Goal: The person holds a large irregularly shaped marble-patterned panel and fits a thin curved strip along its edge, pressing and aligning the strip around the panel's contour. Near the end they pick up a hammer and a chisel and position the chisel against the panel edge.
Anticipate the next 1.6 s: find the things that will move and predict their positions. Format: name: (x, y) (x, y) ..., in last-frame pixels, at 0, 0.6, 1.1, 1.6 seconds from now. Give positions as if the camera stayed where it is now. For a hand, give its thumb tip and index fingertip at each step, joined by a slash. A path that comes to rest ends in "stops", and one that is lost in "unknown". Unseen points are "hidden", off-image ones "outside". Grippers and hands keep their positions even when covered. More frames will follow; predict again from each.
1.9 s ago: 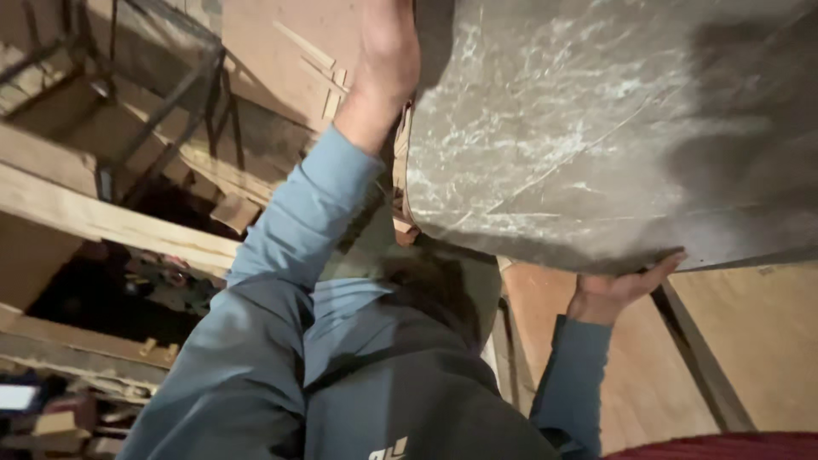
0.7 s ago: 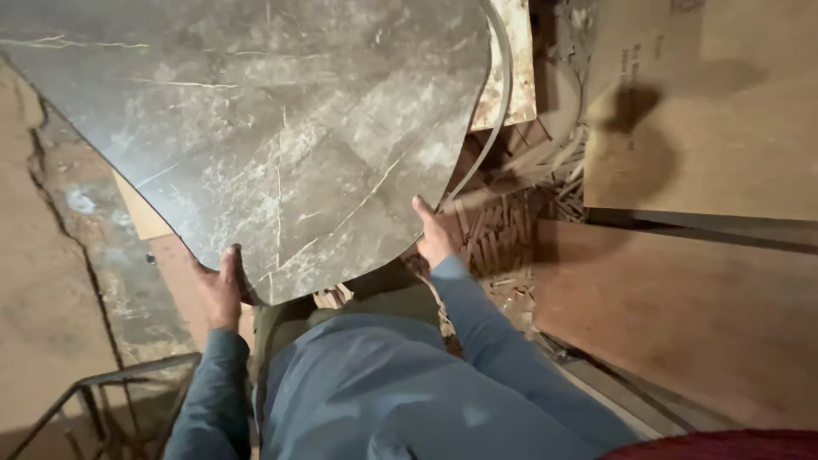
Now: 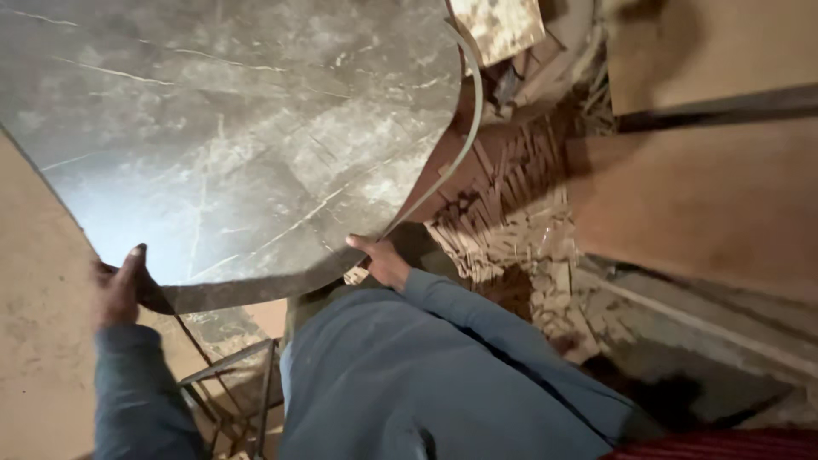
grey marble-patterned panel: (230, 109) (276, 139) (304, 199) (304, 199)
thin edge banding strip: (472, 138) (447, 182) (441, 185) (439, 186)
left hand: (143, 246)/(132, 238) (201, 257)/(172, 243) (352, 281)/(359, 277) (349, 274)/(354, 270)
right hand: (347, 232)/(341, 227) (441, 182)/(432, 172) (446, 179)/(437, 166) (376, 254)/(370, 253)

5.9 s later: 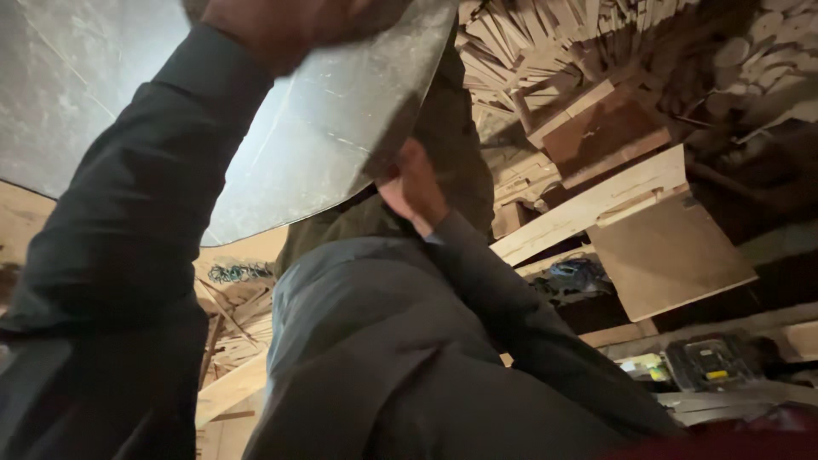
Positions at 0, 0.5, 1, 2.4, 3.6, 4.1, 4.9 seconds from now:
right hand: (387, 144)/(375, 128) outside outside outside outside outside outside

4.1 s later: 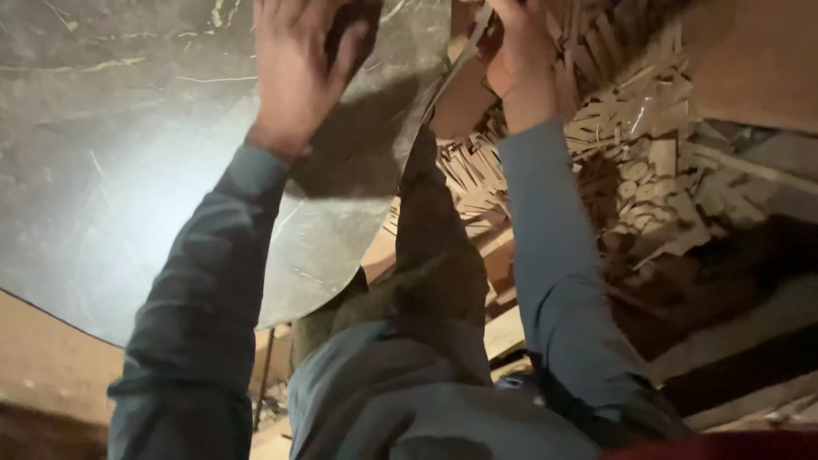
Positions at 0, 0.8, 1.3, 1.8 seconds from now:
thin edge banding strip: (467, 51) (434, 30) (446, 36) (434, 111)
left hand: (348, 39)/(340, 17) (427, 174)/(431, 176) (374, 219)/(386, 209) (352, 276)/(357, 271)
right hand: outside (432, 11)/(439, 6) (436, 21)/(446, 1) (422, 133)/(428, 117)

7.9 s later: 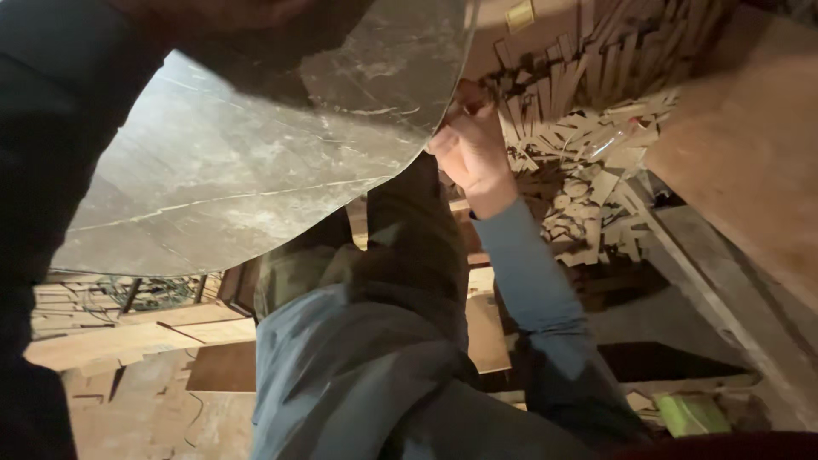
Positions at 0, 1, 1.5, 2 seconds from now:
thin edge banding strip: (452, 100) (461, 96) (459, 98) (437, 131)
left hand: (341, 61)/(354, 27) (367, 62)/(374, 50) (365, 60)/(367, 54) (361, 66)/(356, 58)
right hand: (447, 107)/(446, 103) (484, 55)/(445, 48) (473, 55)/(435, 55) (382, 176)/(365, 169)

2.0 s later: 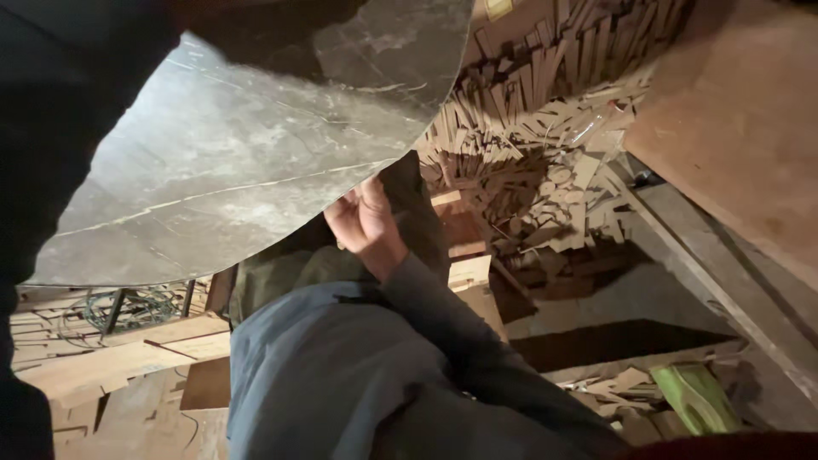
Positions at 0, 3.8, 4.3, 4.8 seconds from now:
grey marble-patterned panel: (243, 121) (29, 150) outside outside
left hand: (363, 42)/(353, 37) (37, 181)/(45, 192) outside (10, 218)/(49, 185)
right hand: (375, 168)/(358, 161) outside (411, 23)/outside (229, 206)/(233, 190)

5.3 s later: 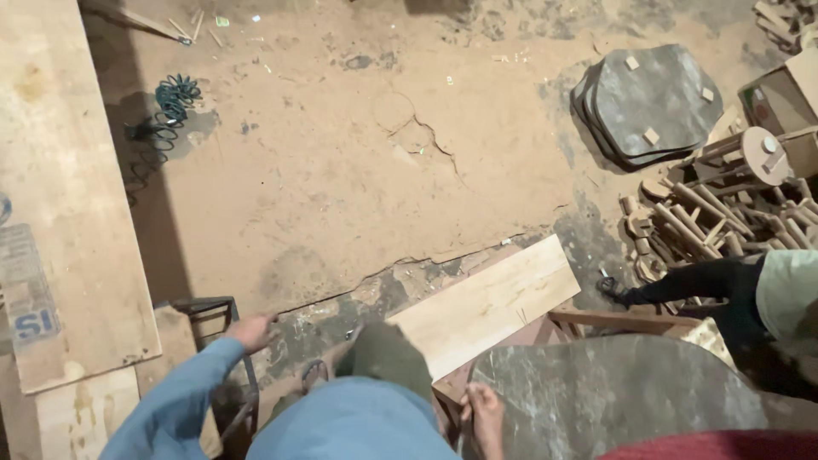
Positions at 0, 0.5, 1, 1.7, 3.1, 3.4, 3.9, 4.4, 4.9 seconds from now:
wooden-handled hammer: hidden hidden outside outside outside (308, 48) (292, 366) outside outside
flat metal chisel: hidden hidden hidden outside (358, 72) (422, 204) (475, 353) outside outside
left hand: (287, 331)/(282, 315) (300, 222)/(286, 229) (320, 18)/(312, 29) outside (373, 68)/(371, 68) (415, 199)/(410, 199) (463, 327)/(458, 332) outside outside
right hand: (469, 381)/(464, 391) (469, 152)/(468, 167) outside outside outside (294, 69)/(279, 72) (283, 373)/(272, 395) outside outside

